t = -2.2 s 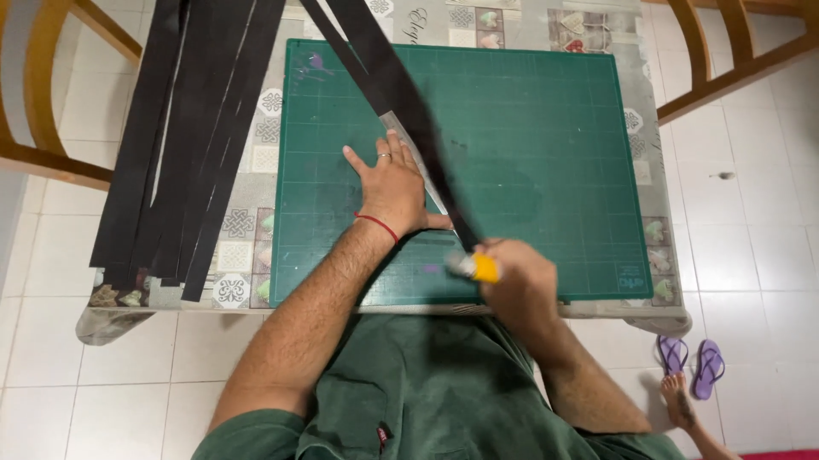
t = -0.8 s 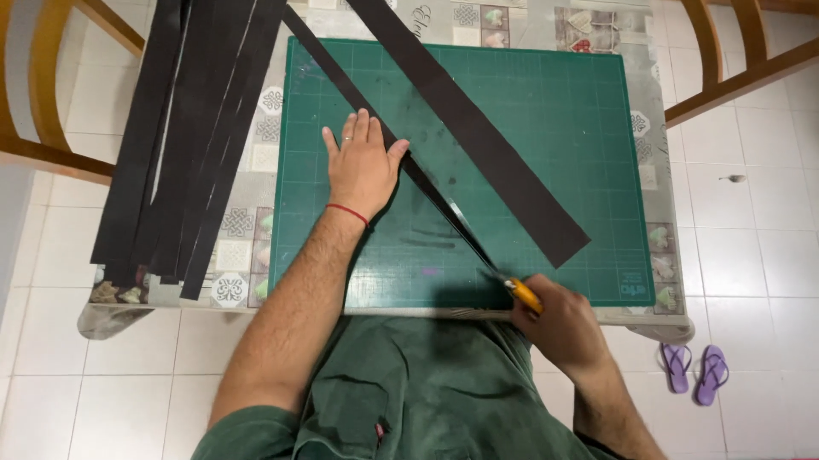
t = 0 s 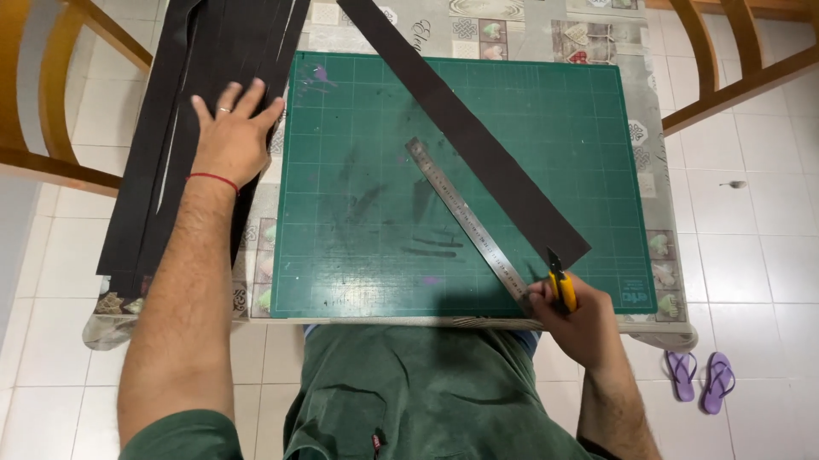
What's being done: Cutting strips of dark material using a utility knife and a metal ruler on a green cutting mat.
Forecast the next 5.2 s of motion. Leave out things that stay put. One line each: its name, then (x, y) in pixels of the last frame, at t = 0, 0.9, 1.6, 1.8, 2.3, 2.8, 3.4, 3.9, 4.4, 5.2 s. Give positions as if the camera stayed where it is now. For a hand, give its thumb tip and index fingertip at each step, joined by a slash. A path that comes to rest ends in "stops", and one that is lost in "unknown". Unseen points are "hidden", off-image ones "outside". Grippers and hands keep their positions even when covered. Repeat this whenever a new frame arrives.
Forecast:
yellow utility knife: (562, 286) (582, 296) (530, 257) (500, 237) (450, 221) (457, 224) (464, 221) (464, 220) (484, 229) (494, 178)
metal ruler: (471, 227) (502, 193) (455, 180) (423, 175) (407, 193) (412, 195) stops
wide dark strip: (458, 121) (472, 137) (488, 232) (497, 240) (499, 244) (502, 244) (502, 240) (501, 240) (499, 239) (482, 229)
narrow dark strip: (271, 115) (254, 134) stops
left hand: (257, 147)/(282, 103) (474, 176)/(473, 139) (505, 298)/(504, 245) (504, 306)/(497, 261) (324, 153)/(337, 137) (339, 156)/(345, 152) (333, 155)/(348, 147) (336, 156)/(348, 144) (345, 160)/(348, 154) (421, 202)/(367, 160)
right hand: (535, 297)/(547, 308) (528, 316)/(550, 311) (518, 264)/(527, 227) (489, 245)/(491, 219) (444, 233)/(446, 212) (452, 238)/(456, 215) (455, 232)/(460, 214) (455, 232)/(463, 216) (473, 248)/(484, 233) (491, 202)/(493, 164)

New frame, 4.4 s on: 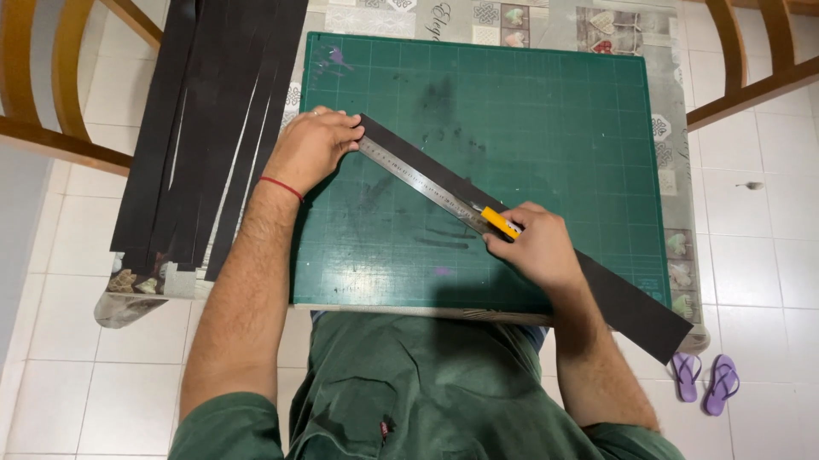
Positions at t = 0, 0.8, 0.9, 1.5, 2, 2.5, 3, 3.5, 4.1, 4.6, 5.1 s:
yellow utility knife: (498, 221) (512, 168) (491, 155) (390, 101) (378, 97) (406, 125) (455, 178) (499, 224) (523, 244) (404, 112) (379, 97)
metal ruler: (429, 187) (430, 184) (427, 176) (421, 165) stops
wide dark strip: (514, 231) (498, 220) (495, 217) (476, 214) stops
left hand: (358, 146)/(361, 140) (435, 191)/(381, 146) (448, 204)/(379, 139) (452, 194)/(377, 120) (449, 199)/(379, 119) (446, 198)/(376, 119) (448, 198)/(375, 116) (451, 194)/(375, 116) (450, 196)/(374, 115) stops
right hand: (486, 240)/(497, 225) (507, 193)/(511, 154) (483, 172)/(483, 128) (393, 114)/(382, 86) (387, 122)/(376, 101) (417, 142)/(402, 125) (468, 199)/(452, 175) (514, 250)/(500, 222) (540, 268)/(525, 238) (412, 135)/(400, 102) (388, 117)/(376, 89)

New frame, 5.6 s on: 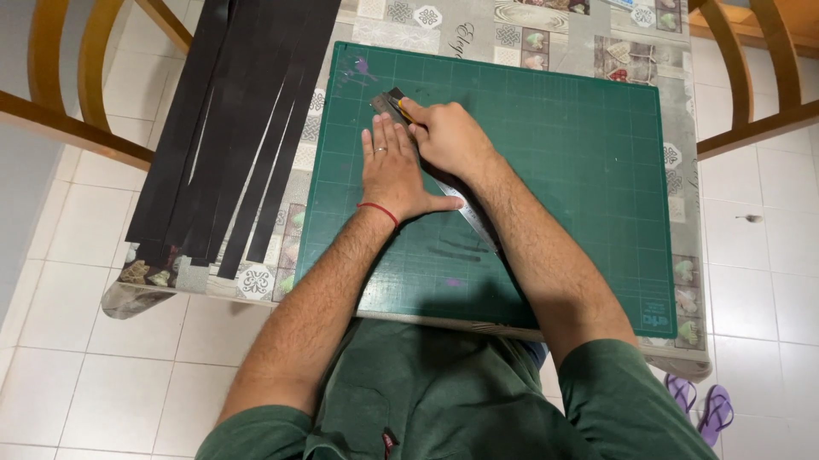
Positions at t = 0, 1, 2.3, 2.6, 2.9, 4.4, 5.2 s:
yellow utility knife: (403, 109) (491, 212) (537, 262) (569, 266) (570, 254) (578, 236) (566, 244)
metal ruler: (435, 175) (438, 172) (440, 172) (439, 172) (436, 163) (528, 182) (515, 183)
wide dark strip: (486, 222) (486, 222) (486, 222) (504, 226) (517, 228) (470, 185) (470, 186)
left hand: (464, 210)/(398, 128) (465, 208)/(398, 125) (467, 208)/(399, 125) (463, 210)/(403, 126) (486, 238)/(497, 225) (518, 315)/(537, 311) (448, 174)/(443, 155)
right hand: (414, 128)/(401, 104) (507, 235)/(489, 209) (553, 291)/(539, 266) (545, 290)/(563, 265) (538, 286)/(568, 251) (518, 262)/(548, 240) (540, 264)/(544, 241)

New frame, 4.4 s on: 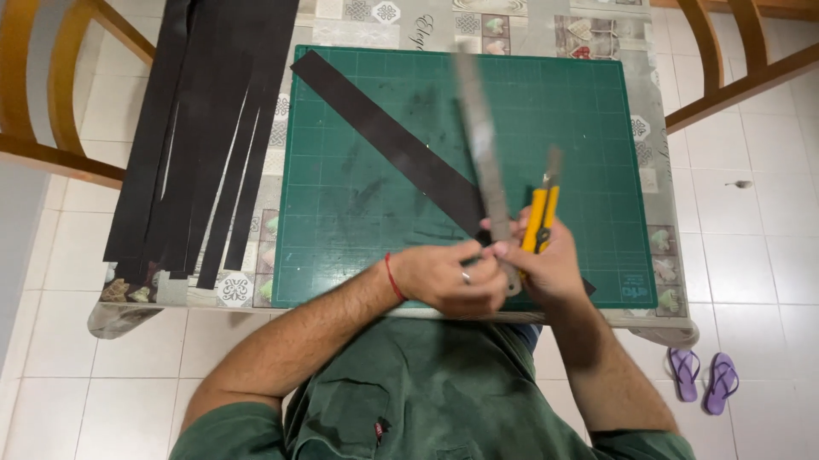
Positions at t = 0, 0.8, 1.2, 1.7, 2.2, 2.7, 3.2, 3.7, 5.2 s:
yellow utility knife: (541, 215) (536, 224) (541, 251) (521, 267) (489, 272) (485, 270) (484, 281) (554, 281) (538, 271)
metal ruler: (485, 166) (481, 169) (486, 201) (477, 210) (464, 211) (463, 215) (463, 217) (467, 222) (461, 207)
wide dark strip: (433, 175) (440, 176) (429, 166) (421, 155) (423, 150) (424, 148) (424, 149) (425, 151) (416, 136)
left hand: (483, 297)/(503, 291) (414, 166)/(409, 148) (399, 148)/(396, 126) (408, 162)/(390, 123) (392, 158)/(395, 131) (398, 154)/(408, 155) (401, 157)/(406, 159) (400, 158)/(406, 157) (399, 156)/(394, 148)
right hand: (485, 246)/(515, 222) (513, 247)/(515, 224) (522, 254)/(530, 241) (510, 271)/(520, 262) (491, 274)/(496, 262) (491, 274)/(491, 258) (496, 280)/(494, 271) (529, 288)/(548, 277) (513, 285)/(538, 270)

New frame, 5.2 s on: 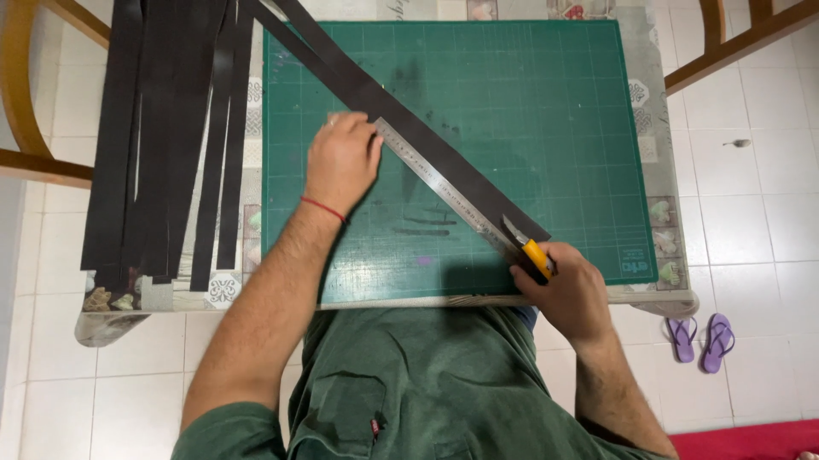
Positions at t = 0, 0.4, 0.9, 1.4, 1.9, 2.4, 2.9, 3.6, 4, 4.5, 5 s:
yellow utility knife: (534, 254) (460, 167) (412, 121) (408, 120) (405, 119) (435, 156) (487, 215) (539, 277) (535, 236) (408, 117) (404, 118)
wide dark strip: (399, 118) (391, 103) (386, 93) stops
left hand: (383, 140)/(376, 132) (455, 199)/(395, 134) (448, 198)/(391, 129) (448, 200)/(391, 129) (458, 212)/(390, 130) stops
right hand: (509, 270)/(533, 253) (463, 182)/(452, 144) (422, 139)/(413, 117) (417, 137)/(407, 119) (415, 133)/(404, 115) (446, 173)/(433, 160) (503, 235)/(491, 210) (565, 310)/(543, 275) (553, 267)/(534, 223) (420, 136)/(407, 115) (416, 135)/(401, 116)

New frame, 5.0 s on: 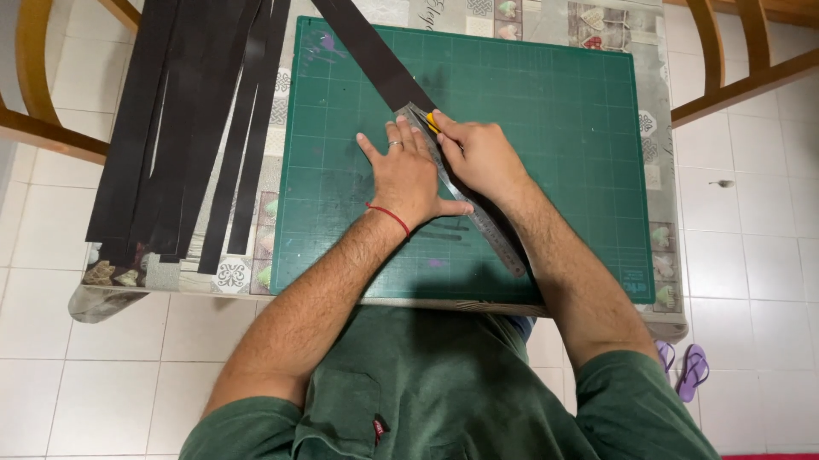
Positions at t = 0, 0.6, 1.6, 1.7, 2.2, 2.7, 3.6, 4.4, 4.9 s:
yellow utility knife: (431, 121) (443, 139) (545, 285) (550, 290) (553, 231) (499, 200) (520, 199) (629, 189) (649, 201)
metal ruler: (459, 190) (458, 191) (462, 191) (463, 193) (469, 194) (465, 193) (474, 197) (421, 175) (336, 126)
wide dark strip: (408, 95) (408, 95) (408, 95) (408, 95) (423, 111) (419, 109) (423, 112) (486, 131) (483, 139)
left hand: (471, 215)/(415, 134) (472, 214)/(415, 133) (472, 214)/(413, 130) (472, 212)/(412, 131) (472, 212)/(416, 133) (469, 215)/(415, 132) (479, 206)/(417, 132) (419, 181)/(398, 121) (380, 142)/(363, 118)
right hand: (441, 139)/(428, 119) (458, 157)/(440, 144) (569, 314)/(547, 298) (572, 322)/(550, 290) (524, 245)/(548, 244) (488, 232)/(513, 213) (498, 218)/(516, 214) (567, 203)/(597, 199) (587, 208)/(616, 213)

